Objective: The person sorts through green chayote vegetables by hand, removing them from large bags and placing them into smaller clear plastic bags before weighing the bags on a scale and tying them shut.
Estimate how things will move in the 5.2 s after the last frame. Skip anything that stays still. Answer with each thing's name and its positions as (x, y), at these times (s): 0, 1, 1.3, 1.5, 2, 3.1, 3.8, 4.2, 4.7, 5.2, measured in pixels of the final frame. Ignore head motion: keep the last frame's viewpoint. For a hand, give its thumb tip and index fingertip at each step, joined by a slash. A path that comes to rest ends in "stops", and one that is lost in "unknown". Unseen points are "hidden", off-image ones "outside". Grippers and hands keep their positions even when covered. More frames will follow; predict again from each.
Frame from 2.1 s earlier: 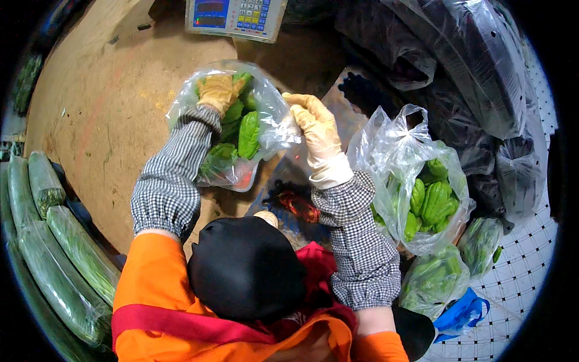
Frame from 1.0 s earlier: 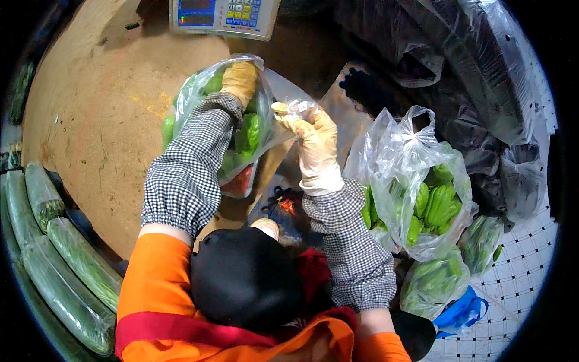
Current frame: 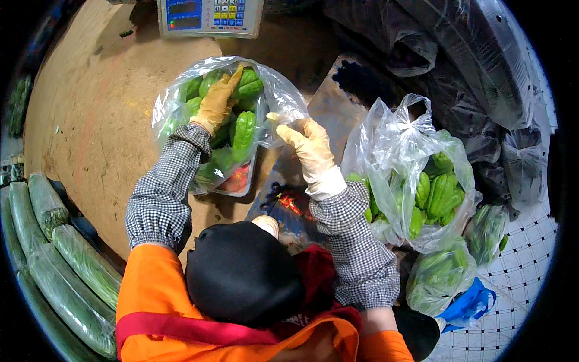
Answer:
small clear plastic bag of chayotes: (224, 122) (205, 120) (213, 120) (213, 120) (213, 120) (213, 120) (213, 120) (212, 128) stops
ridged green chayote: (248, 84) hidden hidden hidden hidden (209, 90) (209, 90) (209, 90) (209, 90) hidden
ridged green chayote: hidden (443, 186) (433, 192) (437, 199) (375, 202) (297, 168) (203, 181) (229, 138) stops
ridged green chayote: hidden (460, 202) (460, 202) (460, 202) (446, 198) (348, 163) (179, 192) (199, 115) (195, 132) (177, 148)
left hand: (233, 98)/(242, 68) (185, 105)/(180, 90) (273, 140)/(279, 135) (391, 190)/(396, 177) (373, 192)/(386, 189) (281, 152)/(296, 115) (150, 194)/(201, 140) (230, 147)/(218, 108) (214, 144)/(186, 110) (197, 162)/(167, 147)
right hand: (280, 131)/(279, 120) (428, 181)/(445, 180) (439, 197)/(445, 194) (447, 211)/(435, 192) (416, 192)/(427, 177) (381, 139)/(330, 130) (228, 160)/(274, 90) (272, 134)/(274, 118) (263, 149)/(278, 111) (269, 161)/(290, 120)

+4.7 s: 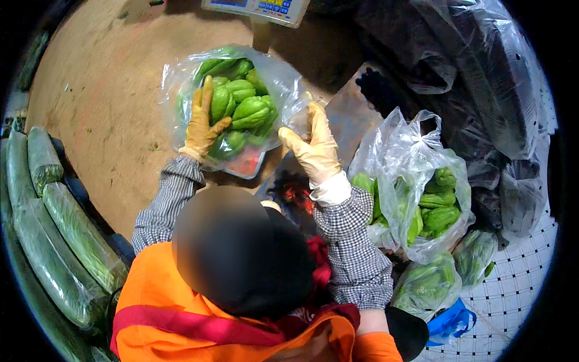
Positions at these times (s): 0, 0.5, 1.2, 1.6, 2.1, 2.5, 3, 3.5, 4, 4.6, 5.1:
small clear plastic bag of chayotes: (233, 107) (234, 106) (236, 105) (236, 105) (236, 105) (236, 105) (236, 105) (233, 105) (234, 104) (231, 103) (246, 106)
ridged green chayote: (220, 104) (194, 120) (202, 123) (209, 125) stops
ridged green chayote: hidden hidden (446, 223) (420, 198) (383, 183) (378, 194) (193, 80) (234, 82) (244, 66) stops
ridged green chayote: hidden hidden (414, 225) (418, 227) (424, 231) (390, 178) (194, 138) (233, 116) (232, 86) (222, 109) hidden
left hand: (234, 121)/(213, 82) (210, 137)/(183, 117) (280, 135)/(276, 121) (417, 179)/(418, 184) (382, 169)/(390, 166) (379, 172)/(400, 166) (210, 183)/(223, 112) (223, 144)/(238, 97) (236, 104)/(230, 64) (235, 125)/(230, 86) (231, 100)/(230, 76)
right hand: (287, 131)/(307, 99) (291, 144)/(316, 110) (437, 215)/(449, 221) (449, 217)/(438, 203) (437, 249)/(431, 239) (386, 210)/(416, 199) (287, 146)/(336, 109) (294, 102)/(301, 84) (301, 121)/(302, 110) (285, 123)/(295, 104) (344, 133)/(364, 117)

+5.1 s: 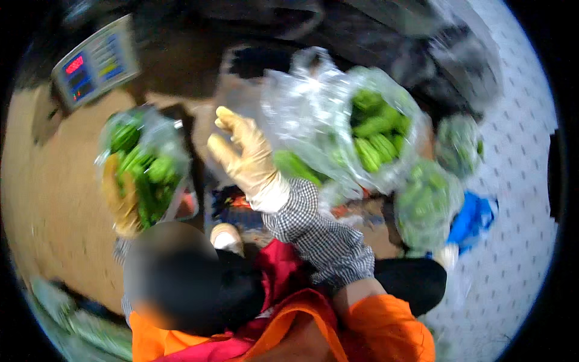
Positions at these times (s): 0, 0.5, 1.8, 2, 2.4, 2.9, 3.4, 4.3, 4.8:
plump green chayote: hidden hidden (381, 130) (383, 135) (274, 146) (257, 153) (259, 161) (241, 161) (122, 169)
left hand: (127, 176)/(114, 158) (174, 155)/(183, 124) (228, 163)/(241, 139) (252, 170)/(261, 144) (282, 188)/(279, 122) (276, 188)/(251, 113) (259, 190)/(251, 124) (257, 199)/(232, 130) (140, 180)/(108, 148)
right hand: (218, 141)/(232, 110) (352, 90)/(381, 96) (368, 131)/(395, 128) (385, 156)/(409, 117) (282, 164)/(306, 121) (289, 163)/(296, 138) (289, 149)/(291, 141) (276, 160)/(277, 154) (302, 130)/(292, 119)

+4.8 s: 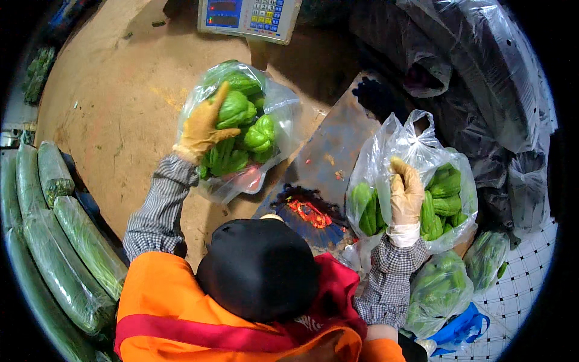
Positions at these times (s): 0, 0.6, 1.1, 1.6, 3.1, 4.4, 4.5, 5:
small clear plastic bag of chayotes: (237, 127) (237, 127) (237, 127) (237, 127) (237, 127) (221, 92) (215, 89) (185, 107)
plump green chayote: (233, 110) (255, 106) (255, 106) (255, 106) (255, 106) hidden hidden hidden
left hand: (238, 130)/(229, 84) (244, 108)/(243, 86) (248, 102)/(254, 84) (281, 113)/(293, 97) (213, 123)/(197, 117) (118, 98)/(127, 99) (125, 101)/(135, 101) (123, 121)/(133, 121)
right hand: (399, 177)/(396, 163) (391, 182)/(390, 184) (469, 207)/(462, 212) (440, 176)/(460, 181) (379, 160)/(376, 144) (284, 9)/(280, 16) (303, 2)/(295, 15) (163, 28)/(157, 52)

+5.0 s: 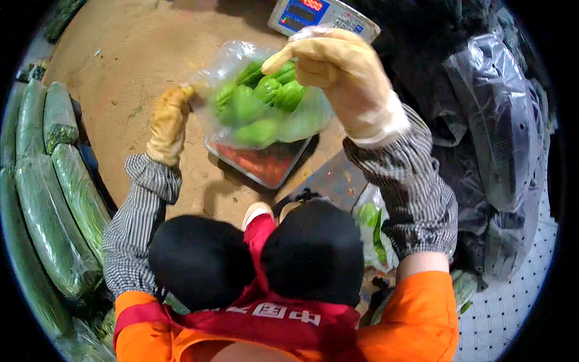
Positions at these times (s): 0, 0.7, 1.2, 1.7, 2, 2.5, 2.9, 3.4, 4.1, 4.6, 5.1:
small clear plastic bag of chayotes: (262, 101) (283, 104) (268, 101) (263, 114) (279, 110) (280, 109) (270, 106) (273, 121) (280, 119) (277, 113) (270, 113)
left hand: (183, 89)/(193, 92) (244, 94)/(240, 59) (282, 112)/(290, 103) (313, 98)/(314, 97) (303, 83)/(310, 99) (290, 108)/(291, 101) (299, 105)/(309, 94) (248, 136)/(261, 149) (233, 109)/(243, 127) (296, 106)/(295, 87) (293, 107)/(294, 106)
right hand: (312, 38)/(289, 53) (314, 25)/(310, 29) (281, 75)/(274, 85) (279, 94)/(281, 84) (281, 64)/(270, 45) (300, 53)/(294, 76) (310, 47)/(295, 56) (318, 66)/(312, 77) (348, 75)/(336, 83) (296, 79)/(292, 61) (297, 74)/(286, 72)

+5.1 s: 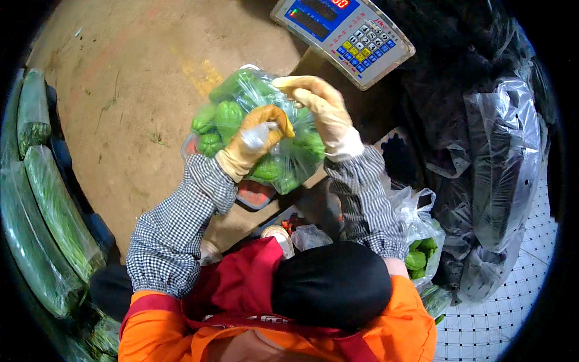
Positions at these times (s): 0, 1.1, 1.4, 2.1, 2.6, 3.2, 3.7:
small clear plastic bag of chayotes: (258, 129) (267, 126) (272, 123) (259, 116) (262, 109) (270, 130) (237, 120)
left hand: (289, 131)/(289, 129) (281, 131)/(284, 124) (278, 133)/(279, 128) (257, 129)/(261, 125) (274, 157)/(275, 138) (280, 162)/(278, 156) (200, 120)/(193, 128)
right hand: (300, 92)/(284, 85) (302, 126)/(308, 117) (330, 134)/(328, 131) (330, 140)/(335, 134) (324, 156)/(320, 158) (268, 189)/(277, 171) (299, 337)/(298, 330)

